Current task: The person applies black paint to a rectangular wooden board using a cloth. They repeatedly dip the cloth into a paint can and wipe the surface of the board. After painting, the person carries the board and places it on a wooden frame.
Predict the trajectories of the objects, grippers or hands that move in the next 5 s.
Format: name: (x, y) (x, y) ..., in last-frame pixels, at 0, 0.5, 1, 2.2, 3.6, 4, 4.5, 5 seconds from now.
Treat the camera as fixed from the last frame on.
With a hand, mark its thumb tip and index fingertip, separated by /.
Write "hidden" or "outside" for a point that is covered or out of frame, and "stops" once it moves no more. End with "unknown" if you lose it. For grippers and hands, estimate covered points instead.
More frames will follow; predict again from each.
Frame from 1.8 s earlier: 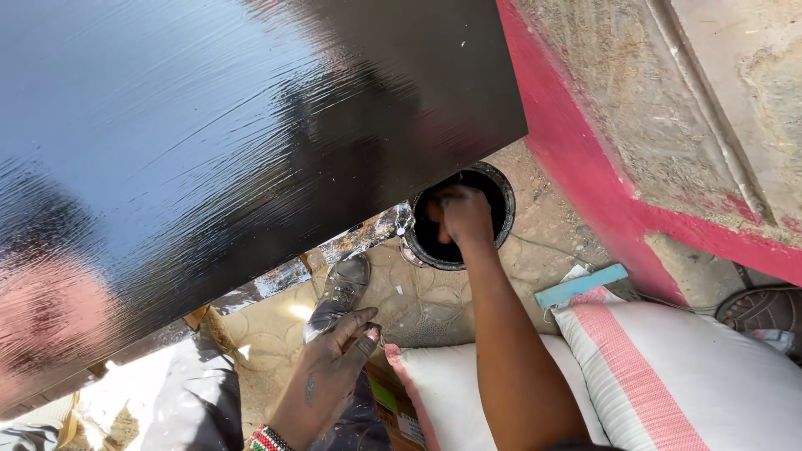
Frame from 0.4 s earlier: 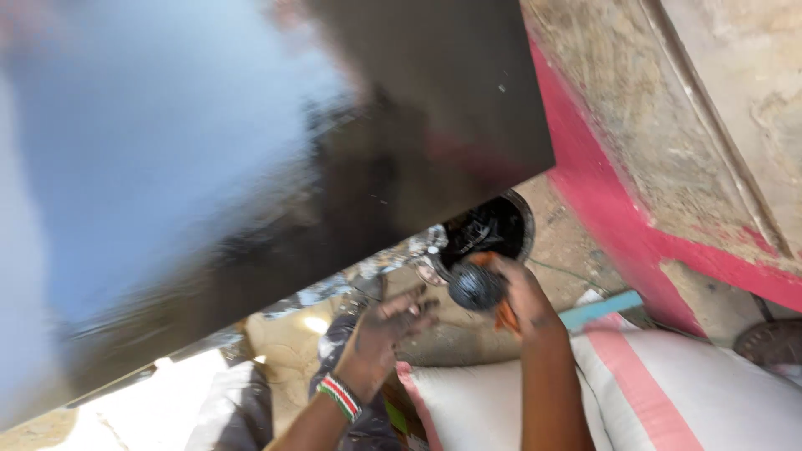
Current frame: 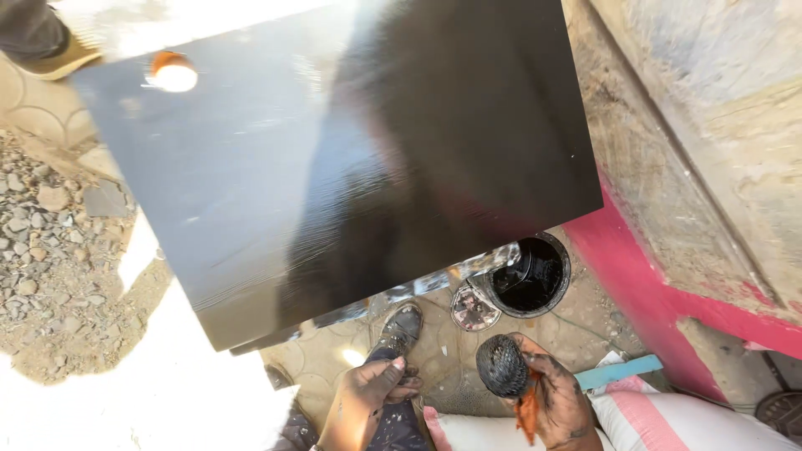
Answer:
orange cloth pad soaked in black paint: (510, 373) outside outside outside (262, 321) (503, 224) (510, 234) (199, 336)
left hand: (401, 364)/(413, 375) outside outside outside (82, 275)/(191, 286) (107, 248)/(176, 286) (87, 259)/(182, 283) (19, 235)/(170, 257)
right hand: (530, 357)/(509, 338) outside outside outside (275, 331)/(270, 313) (505, 234)/(507, 215) (507, 238)/(515, 228) (203, 362)/(199, 362)

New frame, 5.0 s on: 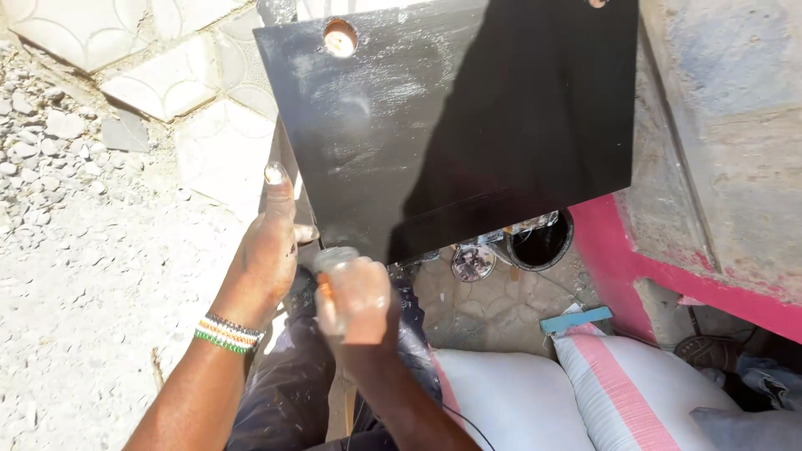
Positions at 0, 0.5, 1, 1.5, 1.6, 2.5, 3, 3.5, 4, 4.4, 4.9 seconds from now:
orange cloth pad soaked in black paint: (328, 268) (622, 174) (415, 232) (443, 202) (504, 183) (643, 28) (583, 253) (516, 246) (517, 250) (523, 253) (524, 245)
left hand: (268, 178)/(301, 202) (299, 167)/(337, 228) (272, 163)/(300, 199) (329, 148)/(286, 179) (361, 150)/(285, 168) (618, 272)/(584, 264) (579, 276)/(559, 293) (531, 286)/(511, 266) (523, 284)/(502, 269) (521, 285)/(501, 273) (522, 282)/(500, 262)
right hand: (330, 288)/(333, 287) (618, 182)/(620, 170) (417, 237)/(418, 225) (440, 214)/(442, 199) (501, 193)/(508, 178) (649, 7)/(639, 19) (588, 245)/(578, 241) (523, 231)/(519, 241) (523, 228)/(520, 239) (528, 238)/(533, 245) (528, 224)/(520, 235)

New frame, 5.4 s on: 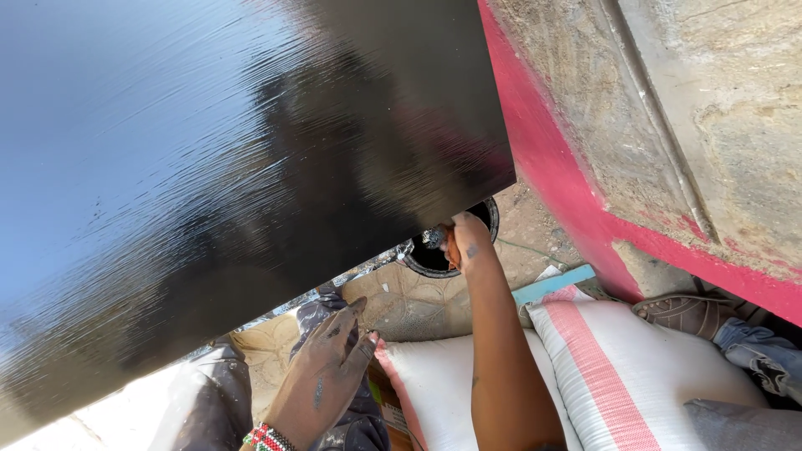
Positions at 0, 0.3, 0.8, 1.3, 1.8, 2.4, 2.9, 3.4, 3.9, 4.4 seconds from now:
orange cloth pad soaked in black paint: (441, 241) (434, 250) (439, 241) (439, 246) (498, 291) (261, 167) (95, 275) (292, 206) (61, 297) (333, 163)
left hand: (374, 334)/(363, 299) (370, 340)/(364, 306) (365, 347)/(363, 316) (345, 356)/(350, 322) (294, 418)/(291, 439) outside outside unknown
right hand: (447, 208)/(446, 230) (436, 235)/(434, 237) (434, 215)/(454, 237) (444, 227)/(439, 236) (515, 262)/(483, 258) (247, 186)/(245, 156) (123, 294)/(93, 259) (284, 211)/(294, 186) (89, 327)/(69, 290) (337, 171)/(333, 145)

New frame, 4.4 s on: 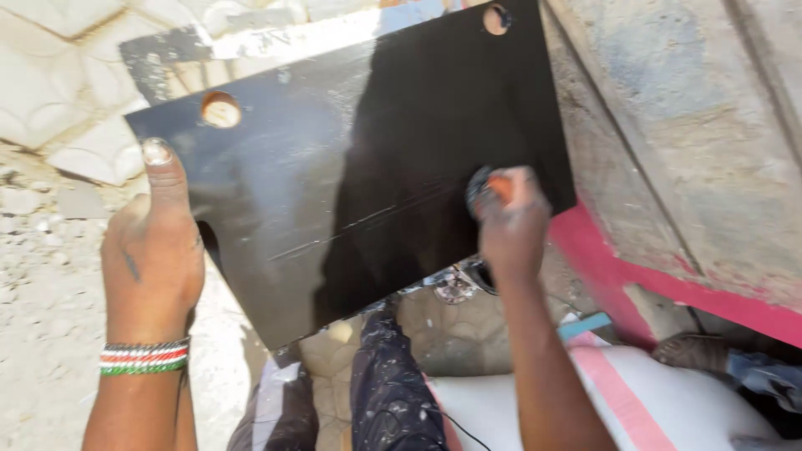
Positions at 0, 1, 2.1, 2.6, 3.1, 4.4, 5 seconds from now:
orange cloth pad soaked in black paint: (489, 189) (490, 156) (591, 70) (616, 169) (581, 280) (495, 271) (484, 279)
left hand: (154, 142)/(166, 247) (116, 116)/(151, 229) (516, 291)/(496, 274) (515, 275)/(499, 248) (522, 273)/(509, 254) (470, 310)/(456, 290) (452, 303)/(453, 289)
right hand: (490, 193)/(490, 180) (493, 164)/(496, 148) (601, 64)/(590, 57) (611, 178)/(610, 160) (586, 276)/(570, 271) (500, 261)/(497, 260) (487, 259)/(486, 268)

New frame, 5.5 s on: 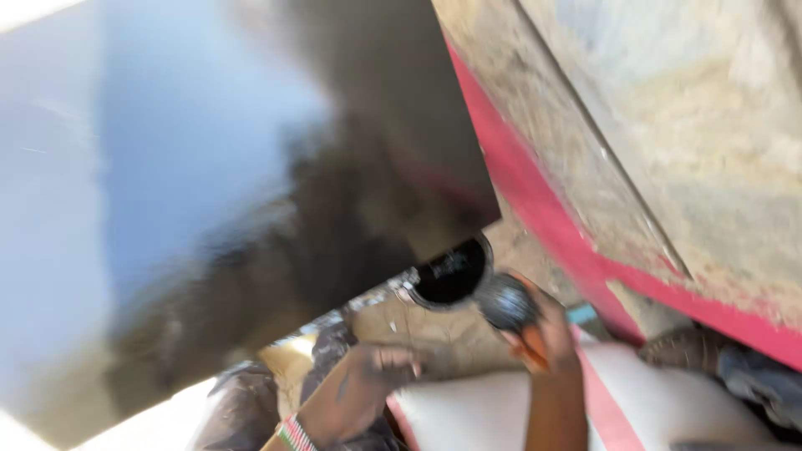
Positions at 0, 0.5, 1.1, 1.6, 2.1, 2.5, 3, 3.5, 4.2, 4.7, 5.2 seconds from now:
orange cloth pad soaked in black paint: (513, 312) (286, 165) (131, 236) (5, 297) (491, 54) (426, 65) (342, 79) (327, 80) (123, 171) (451, 88) (497, 114)
left hand: (410, 356)/(420, 358) outside (31, 27)/(61, 75) (46, 34)/(93, 60) outside/(83, 36) (36, 21)/(94, 8) (59, 20)/(112, 17) (20, 0)/(85, 7) (60, 37)/(67, 55) (70, 66)/(91, 55) (84, 65)/(87, 45)
right hand: (522, 282)/(496, 272) (271, 175)/(290, 147) (144, 239)/(141, 224) (27, 294)/(46, 287) (467, 69)/(479, 45) outside (331, 109)/(340, 87) (317, 101)/(325, 74) (160, 166)/(163, 163) (460, 105)/(470, 82) (495, 76)/(498, 89)

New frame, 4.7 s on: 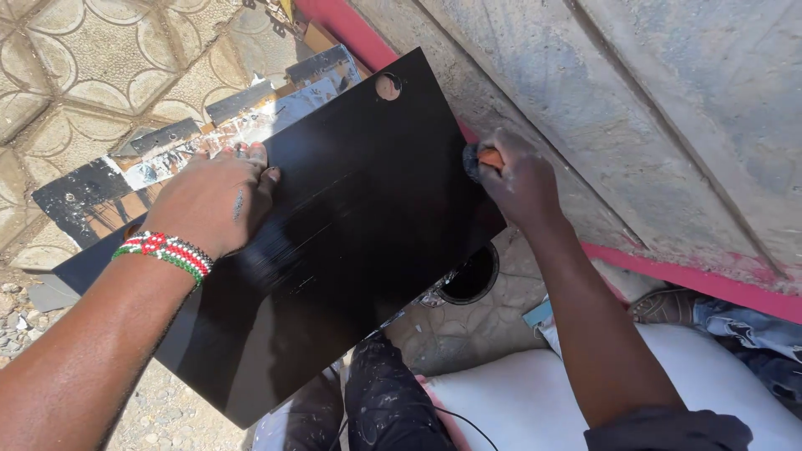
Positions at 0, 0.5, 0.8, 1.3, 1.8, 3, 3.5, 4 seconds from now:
orange cloth pad soaked in black paint: (481, 159) (503, 160) (486, 118) (244, 338) (362, 384) (454, 277) (462, 276) (449, 285)
left hand: (268, 185)/(264, 173) (280, 184)/(267, 169) (266, 189)/(268, 167) (272, 186)/(261, 148) (216, 161)/(203, 166) (440, 353)/(434, 338) (442, 354)/(438, 343) (432, 312)/(426, 300)
right hand: (489, 169)/(491, 154) (498, 137)/(501, 144) (500, 104)/(489, 98) (237, 345)/(246, 334) (369, 378)/(370, 349) (457, 263)/(453, 276) (466, 265)/(461, 265) (452, 277)/(446, 278)

